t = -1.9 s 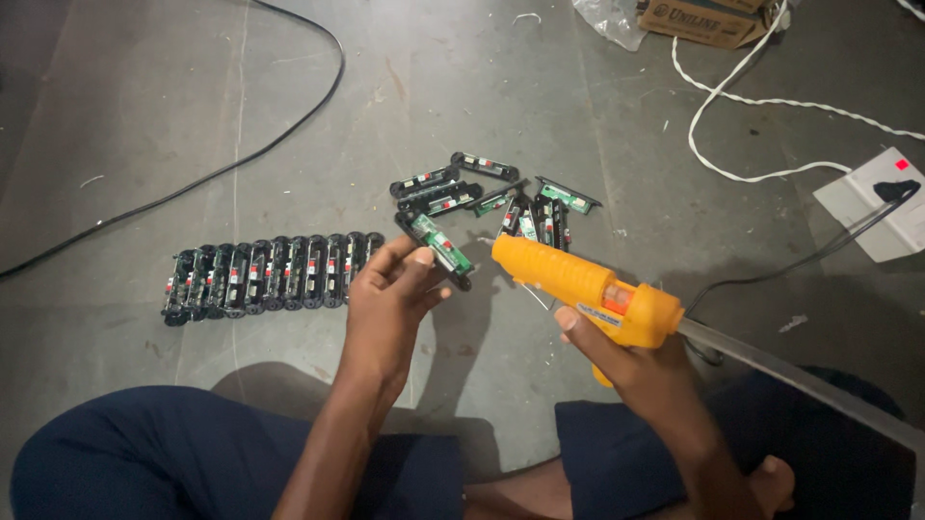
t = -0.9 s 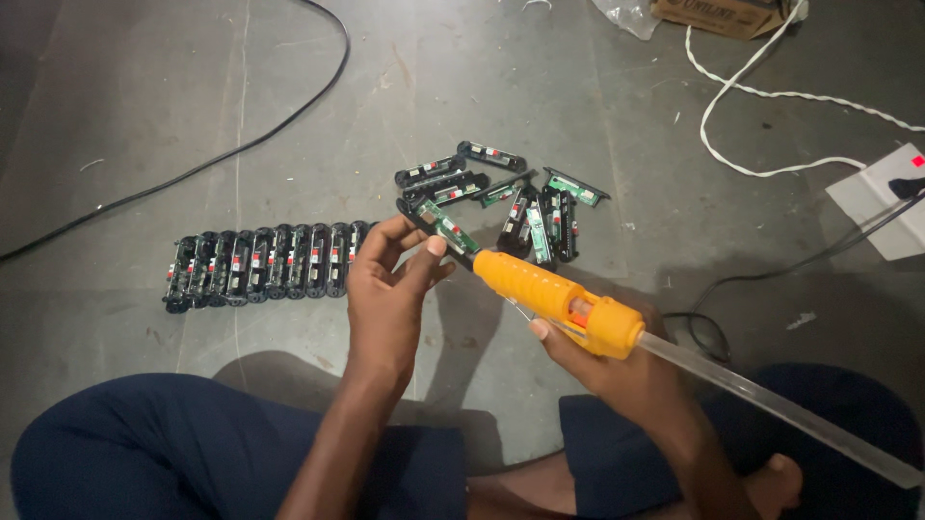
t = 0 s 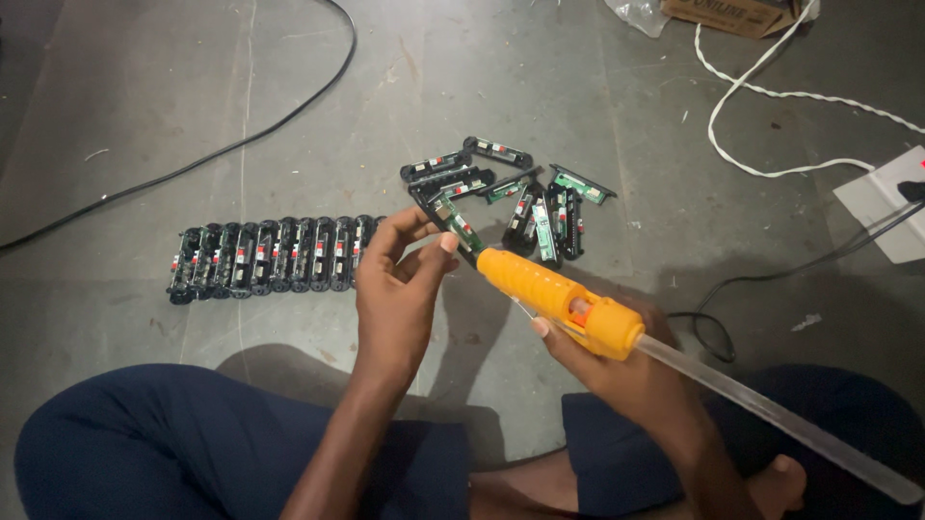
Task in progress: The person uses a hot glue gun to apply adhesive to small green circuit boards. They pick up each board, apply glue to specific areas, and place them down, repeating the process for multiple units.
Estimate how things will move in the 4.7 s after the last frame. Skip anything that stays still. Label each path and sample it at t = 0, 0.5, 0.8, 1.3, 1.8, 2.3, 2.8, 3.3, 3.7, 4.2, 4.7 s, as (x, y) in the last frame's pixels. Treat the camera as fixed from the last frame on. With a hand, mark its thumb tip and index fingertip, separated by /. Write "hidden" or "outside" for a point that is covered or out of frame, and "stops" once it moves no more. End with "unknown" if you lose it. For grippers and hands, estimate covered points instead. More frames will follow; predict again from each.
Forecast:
yellow hot glue gun: (567, 303) (575, 297) (580, 296) (624, 283) (607, 279) (589, 286) (584, 290) (587, 289) (593, 289) stops
green circuit board with black faceplate: (454, 227) (451, 224) (451, 224) (436, 223) (474, 247) (489, 254) (491, 258) stops
left hand: (450, 238)/(439, 211) (450, 236)/(437, 210) (449, 236)/(440, 209) (435, 234)/(427, 206) (471, 254)/(463, 226) (489, 265)/(480, 233) (489, 267)/(481, 234) (490, 266)/(483, 236) stops
right hand: (540, 332)/(565, 321) (547, 325)/(570, 301) (550, 321)/(569, 303) (589, 334)/(582, 306) (576, 316)/(584, 302) (561, 338)/(562, 311) (554, 340)/(552, 312) (562, 335)/(549, 305) (570, 331)/(558, 307) (579, 332)/(561, 303) (579, 326)/(563, 303)

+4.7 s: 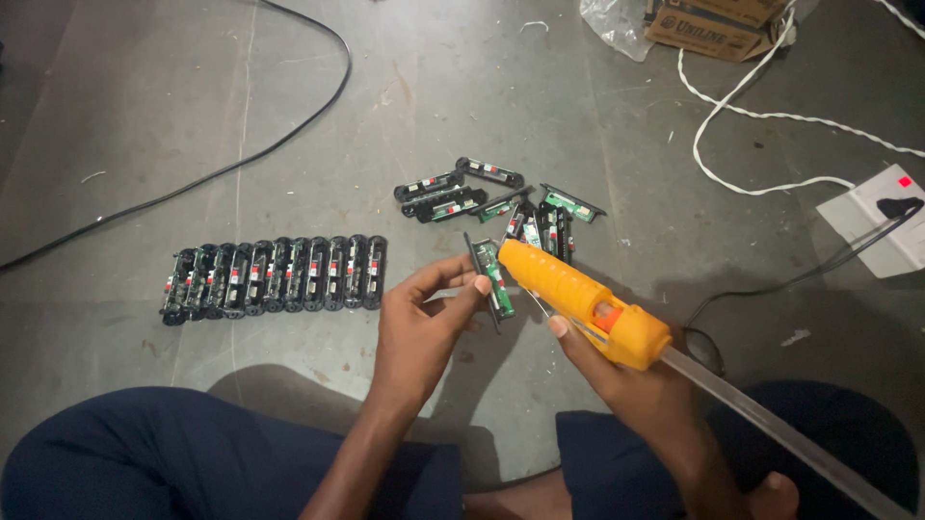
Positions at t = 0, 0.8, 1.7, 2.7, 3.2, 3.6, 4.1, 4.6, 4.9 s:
yellow hot glue gun: (588, 303) (780, 251) (632, 276) (582, 310) (592, 317) (620, 293) (630, 326) (596, 335) (576, 335)
green circuit board with black faceplate: (490, 280) (474, 277) (452, 272) (456, 269) (446, 255) (460, 262) (501, 281) (517, 296) (519, 307)
left hand: (482, 282)/(481, 258) (460, 278)/(474, 258) (457, 275)/(461, 266) (438, 262)/(452, 250) (428, 260)/(433, 232) (443, 265)/(450, 237) (476, 283)/(490, 247) (507, 296)/(516, 265) (514, 303)/(520, 273)
right hand: (572, 343)/(555, 321) (744, 296)/(704, 301) (600, 297)/(603, 283) (557, 344)/(562, 326) (564, 356)/(571, 332) (569, 343)/(575, 325) (572, 351)/(586, 319) (552, 340)/(573, 308) (550, 337)/(568, 310)

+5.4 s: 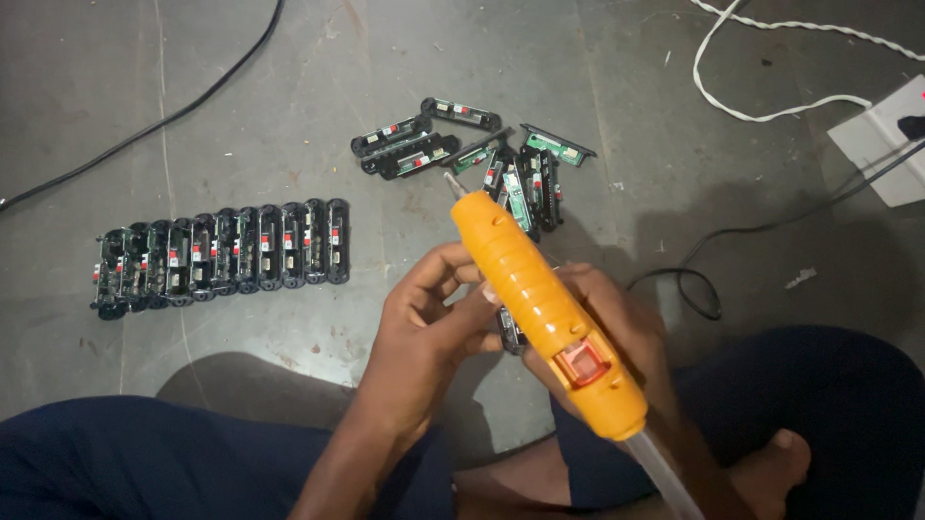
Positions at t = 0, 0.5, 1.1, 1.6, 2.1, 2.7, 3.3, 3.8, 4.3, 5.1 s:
yellow hot glue gun: (548, 311) (596, 279) (620, 270) (725, 223) (729, 225) (662, 232) (612, 238) (640, 229) (645, 225) (585, 268)
green circuit board with black faceplate: (502, 306) (508, 289) (496, 283) (472, 274) (464, 273) (469, 268) (479, 264) (500, 269) (522, 288) (413, 194)
left hand: (494, 287)/(499, 254) (490, 282)/(503, 256) (482, 280)/(490, 253) (455, 281)/(434, 229) (448, 281)/(421, 240) (455, 280)/(424, 234) (462, 275)/(436, 237) (425, 255)/(455, 262) (455, 286)/(478, 330) (373, 225)/(396, 197)
right hand: (529, 336)/(544, 288) (546, 324)/(558, 300) (555, 326)/(571, 303) (637, 255)/(652, 239) (645, 253)/(678, 235) (596, 266)/(618, 251) (556, 279)/(567, 267) (575, 266)/(593, 255) (583, 259)/(592, 248) (558, 302)/(537, 291)

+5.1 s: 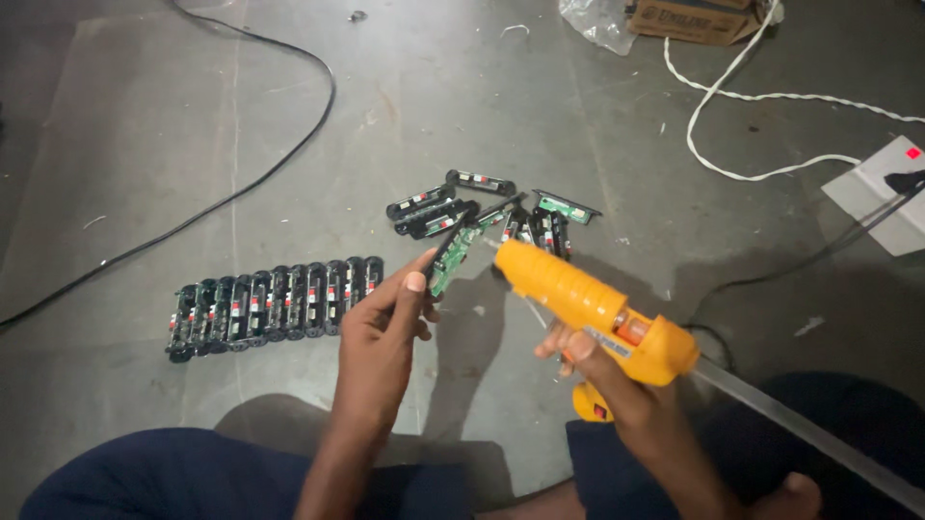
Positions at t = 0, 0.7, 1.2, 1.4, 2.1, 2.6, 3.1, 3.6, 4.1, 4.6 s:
yellow hot glue gun: (600, 313) (577, 326) (573, 328) (577, 327) (578, 327) (582, 324) (588, 320) (592, 316) (589, 316) (580, 322)
green circuit board with black faceplate: (452, 251) (465, 262) (467, 263) stops
left hand: (420, 277)/(438, 254) (433, 284)/(446, 257) stops
right hand: (576, 343)/(559, 334) (558, 359)/(559, 350) (548, 376)/(548, 350) (554, 375)/(548, 351) (553, 373)/(548, 349) (558, 360)/(566, 341) (556, 359)/(570, 335) (559, 354)/(573, 335) (570, 363)/(554, 335) (550, 359)/(566, 344)

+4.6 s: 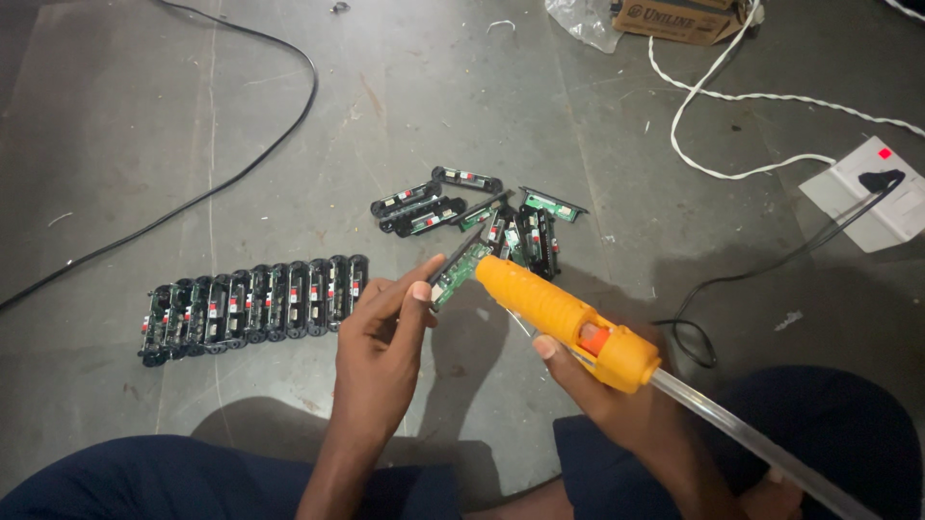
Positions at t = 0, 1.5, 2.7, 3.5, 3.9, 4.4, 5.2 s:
yellow hot glue gun: (571, 324) (561, 338) (584, 317) (651, 287) (616, 305) (604, 307) (605, 312)
right hand: (540, 361)/(557, 345) (532, 368)/(550, 358) (555, 355)/(567, 337) (625, 313)/(614, 305) (593, 326)/(589, 316) (580, 338)/(580, 325) (574, 352)/(577, 327)

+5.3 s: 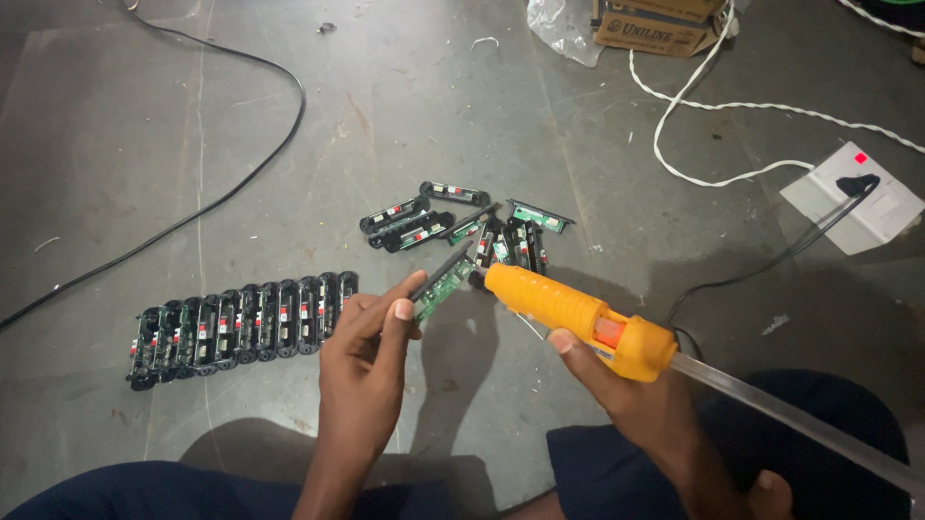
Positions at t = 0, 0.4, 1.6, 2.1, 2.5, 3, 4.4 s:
yellow hot glue gun: (587, 321) (590, 322) (554, 340) (556, 340) (555, 341) (557, 343) (626, 308)
green circuit board with black faceplate: (444, 285) (448, 288) (424, 270) (444, 282) (448, 285) (449, 285) (417, 271)
left hand: (409, 306)/(419, 276) (415, 310)/(427, 277) (393, 296)/(408, 276) (412, 304)/(420, 276) (416, 307)/(423, 278) (416, 309)/(424, 280) (384, 301)/(391, 278)
right hand: (560, 360)/(563, 338) (567, 350)/(577, 343) (535, 377)/(546, 359) (532, 390)/(529, 362) (529, 382)/(538, 359) (528, 377)/(534, 363) (615, 326)/(599, 340)

